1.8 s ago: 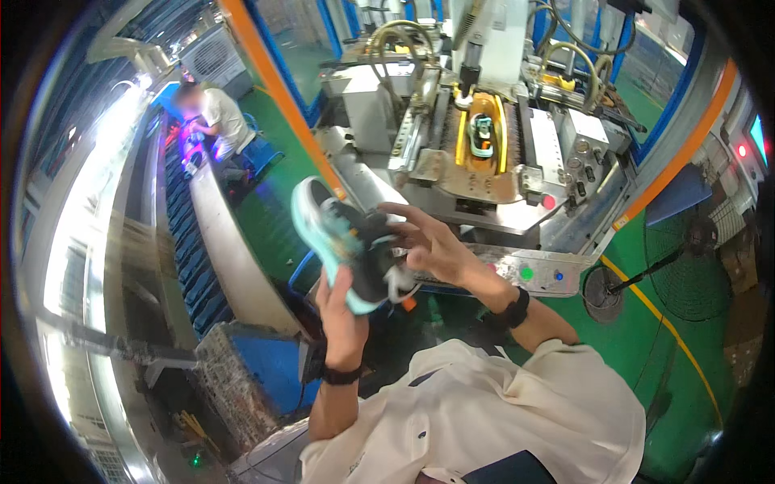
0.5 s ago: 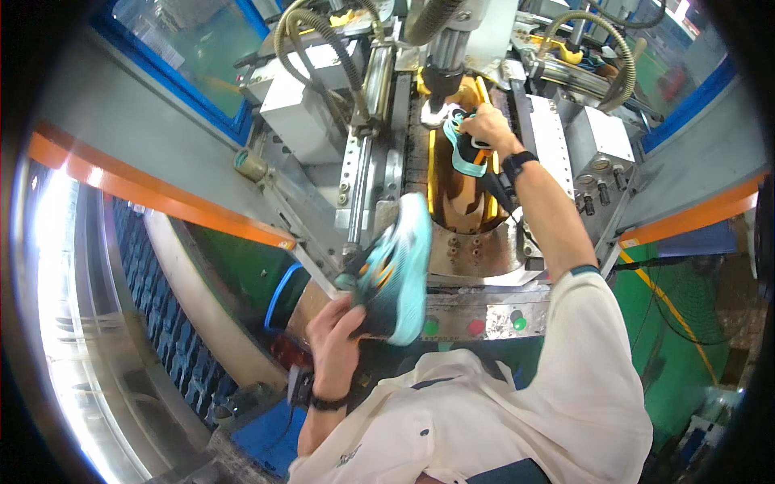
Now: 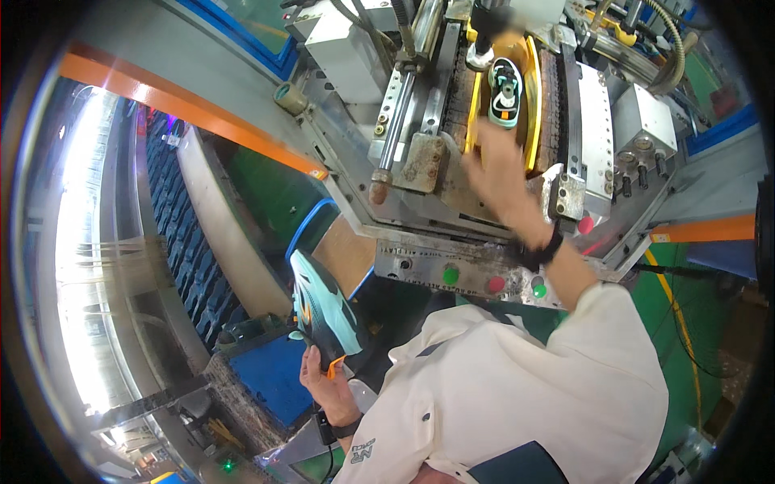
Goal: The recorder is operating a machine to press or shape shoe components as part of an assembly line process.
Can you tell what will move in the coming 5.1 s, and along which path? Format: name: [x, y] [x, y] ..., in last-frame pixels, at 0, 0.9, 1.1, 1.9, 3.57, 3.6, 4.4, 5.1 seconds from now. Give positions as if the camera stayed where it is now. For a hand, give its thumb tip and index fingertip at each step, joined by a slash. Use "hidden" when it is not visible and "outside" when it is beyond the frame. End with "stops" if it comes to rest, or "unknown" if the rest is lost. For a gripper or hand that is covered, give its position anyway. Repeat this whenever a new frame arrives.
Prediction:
black and mint sneaker: [325, 310] [356, 318] [370, 312] [364, 431] [361, 477] stops
left hand: [311, 349]/[314, 344] [336, 353]/[339, 345] [347, 346]/[352, 341] [380, 436]/[378, 431] [242, 467]/[224, 427] [242, 473]/[221, 432] outside [229, 476]/[216, 482]

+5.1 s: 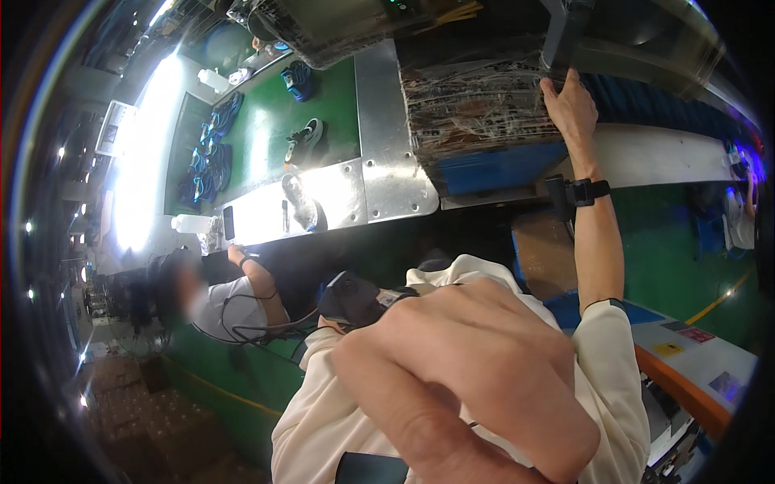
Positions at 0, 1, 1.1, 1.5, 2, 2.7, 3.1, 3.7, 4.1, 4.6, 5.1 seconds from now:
left hand: outside [464, 159]/[502, 160] [465, 159]/[502, 161] [417, 476]/[600, 421] unknown
right hand: [545, 79]/[570, 72] [538, 80]/[563, 75] [540, 81]/[564, 75] [522, 73]/[547, 67] [531, 80]/[556, 73] [529, 76]/[554, 69] [549, 85]/[557, 68] [558, 95]/[569, 81] [551, 100]/[561, 90] [550, 106]/[560, 95] [551, 107]/[560, 99]

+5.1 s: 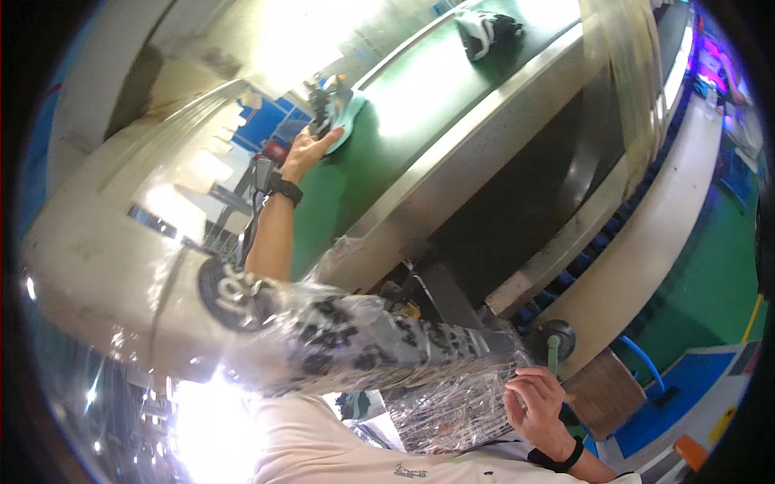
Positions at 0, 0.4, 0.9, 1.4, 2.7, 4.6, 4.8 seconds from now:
black and mint sneaker: [333, 113] [315, 147] [364, 441] [416, 448] hidden hidden hidden
left hand: [340, 132]/[306, 130] [325, 167]/[288, 153] [378, 441]/[343, 401] [426, 436]/[417, 403] unknown
right hand: [511, 391]/[514, 385] [511, 392]/[515, 386] [494, 402]/[511, 368] [437, 465]/[432, 421] unknown

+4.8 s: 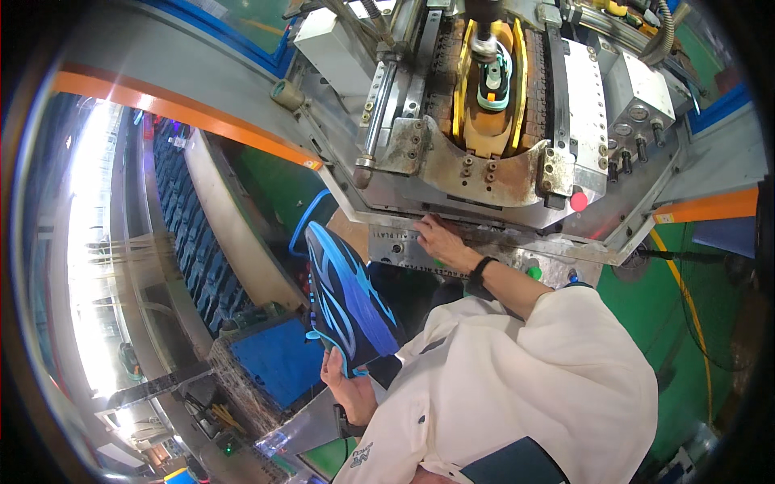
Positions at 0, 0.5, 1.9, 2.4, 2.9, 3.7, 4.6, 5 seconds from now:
black and blue sneaker: [348, 300] [354, 296] [370, 449] [378, 451] stops
black and mint sneaker: hidden hidden hidden [197, 473] [186, 426] [526, 168] [518, 74] [489, 76]
black and mint sneaker: hidden hidden hidden hidden hidden [517, 69] [433, 141] [303, 241]
left hand: [332, 355]/[333, 344] [340, 348]/[342, 335] [374, 446]/[379, 449] [355, 452]/[358, 457] [242, 464]/[225, 421] [490, 171]/[470, 144] [408, 180]/[414, 175] [302, 290]/[306, 283]

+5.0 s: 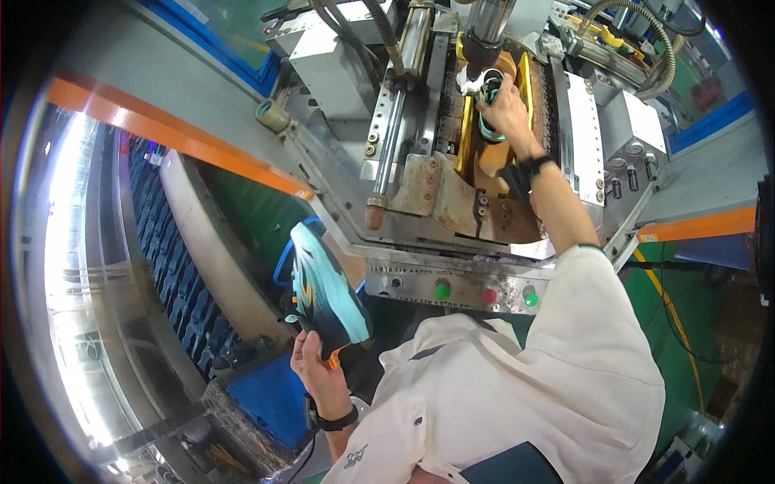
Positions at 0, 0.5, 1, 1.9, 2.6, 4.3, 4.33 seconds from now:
black and mint sneaker: [325, 294] [367, 330] [376, 346] [361, 471] [352, 483] hidden hidden
black and mint sneaker: hidden hidden hidden outside outside [627, 225] [632, 228]
left hand: [314, 336]/[316, 329] [335, 365]/[342, 363] [346, 376]/[353, 372] [375, 460]/[379, 459] [364, 465]/[371, 466] [501, 126]/[480, 124] [503, 120]/[480, 119]
right hand: [484, 102]/[504, 84] [418, 275]/[412, 264] [422, 289]/[417, 270] [186, 442]/[176, 445] outside/[168, 483] [631, 250]/[646, 224] [639, 252]/[654, 229]

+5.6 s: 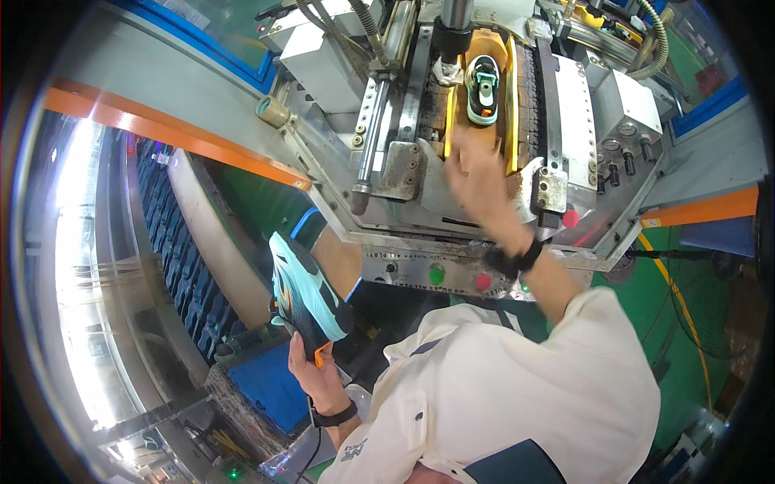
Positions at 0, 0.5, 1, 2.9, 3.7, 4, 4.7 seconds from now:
black and mint sneaker: [309, 296] [328, 310] [333, 303] [348, 467] outside hidden hidden
black and mint sneaker: hidden hidden hidden outside outside [210, 459] [573, 188]
left hand: [292, 336]/[298, 326] [313, 352]/[320, 345] [317, 340]/[324, 333] [363, 447]/[370, 458] outside/[257, 466] [231, 455]/[218, 434] [474, 138]/[466, 137]
right hand: [452, 156]/[454, 138] [411, 262]/[404, 252] outside outside/[188, 477] outside [245, 471]/outside [579, 217]/[596, 181]

